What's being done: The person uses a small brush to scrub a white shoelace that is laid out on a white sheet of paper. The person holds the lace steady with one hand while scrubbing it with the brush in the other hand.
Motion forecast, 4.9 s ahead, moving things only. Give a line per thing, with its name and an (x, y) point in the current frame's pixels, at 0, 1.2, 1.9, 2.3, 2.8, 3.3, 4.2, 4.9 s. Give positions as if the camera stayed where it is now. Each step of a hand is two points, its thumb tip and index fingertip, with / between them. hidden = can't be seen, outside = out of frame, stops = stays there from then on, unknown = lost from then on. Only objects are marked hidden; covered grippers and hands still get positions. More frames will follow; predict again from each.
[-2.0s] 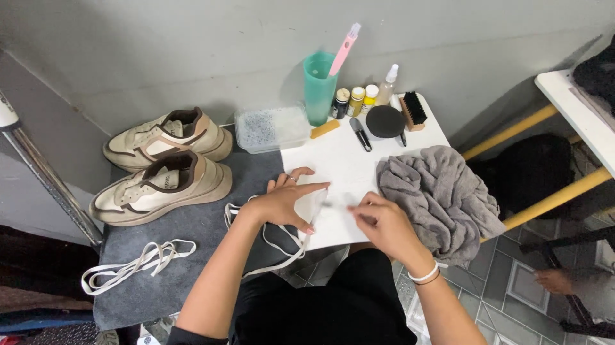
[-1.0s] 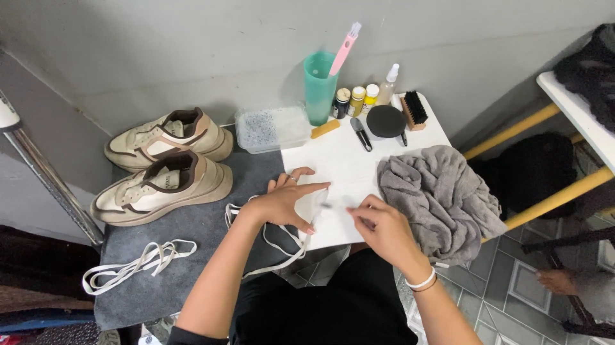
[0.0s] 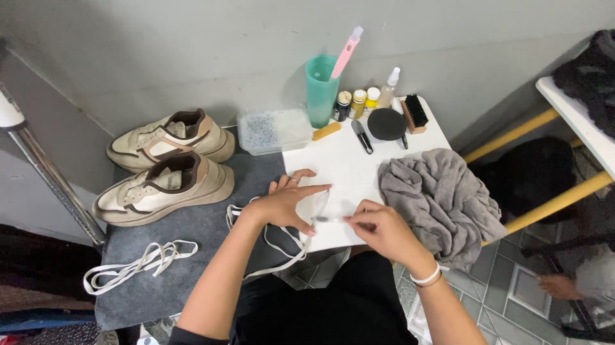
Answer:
small toothbrush-style scrubbing brush: (342, 220) (350, 205) (345, 215) (349, 208) (350, 206) (349, 205) (344, 217) (342, 220)
right hand: (353, 228)/(346, 229) (358, 215)/(353, 215) (355, 224)/(347, 225) (359, 216)/(351, 217) (360, 213)/(352, 212) (359, 215)/(353, 215) (354, 226)/(348, 227) (354, 226)/(348, 227)

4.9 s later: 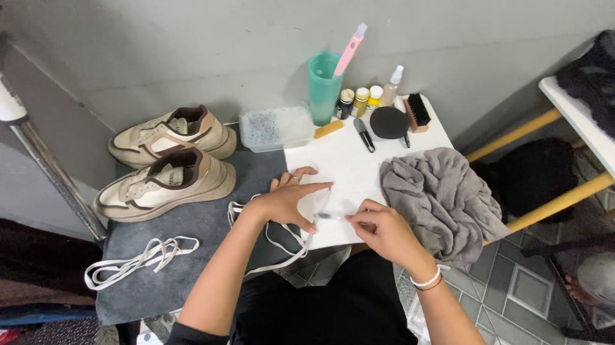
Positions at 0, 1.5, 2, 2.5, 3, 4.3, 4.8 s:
small toothbrush-style scrubbing brush: (344, 218) (346, 217) (353, 203) stops
right hand: (356, 224)/(350, 225) (359, 225)/(351, 224) (362, 213)/(356, 212) stops

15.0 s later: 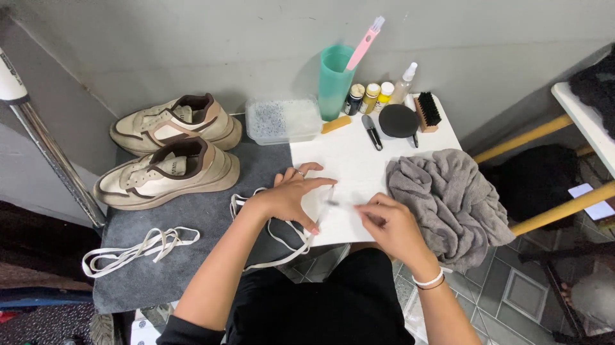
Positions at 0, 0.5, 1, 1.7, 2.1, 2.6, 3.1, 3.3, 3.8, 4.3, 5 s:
small toothbrush-style scrubbing brush: (354, 207) (354, 205) (354, 206) (355, 204) (353, 208) (360, 196) (359, 194) (360, 194) (358, 198) (358, 194) (346, 203)
right hand: (363, 218)/(355, 213) (364, 212)/(356, 209) (364, 215)/(356, 210) (366, 213)/(356, 210) (365, 218)/(355, 212) (371, 206)/(361, 201) (369, 206)/(361, 199) (369, 205)/(362, 199) (367, 209)/(358, 202) (367, 207)/(359, 200) (358, 214)/(351, 215)

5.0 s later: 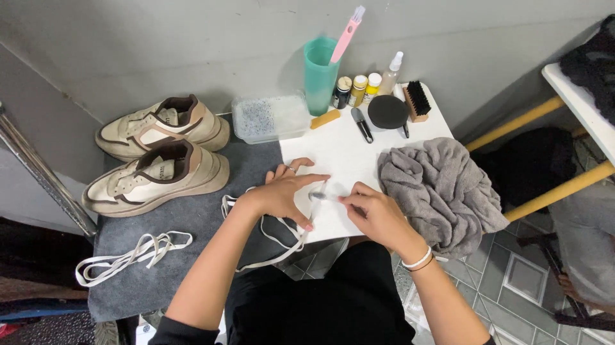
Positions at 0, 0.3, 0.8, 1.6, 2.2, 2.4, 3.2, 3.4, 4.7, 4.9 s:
small toothbrush-style scrubbing brush: (337, 198) (335, 209) (341, 193) (320, 115) (327, 123) (331, 123) (352, 192) (346, 190) (340, 212) (352, 197)
right hand: (350, 208)/(344, 210) (349, 214)/(342, 217) (352, 200)/(344, 196) (332, 121)/(320, 116) (341, 129)/(330, 124) (347, 128)/(335, 124) (363, 201)/(353, 197) (354, 200)/(346, 196) (351, 214)/(340, 216) (362, 205)/(352, 200)

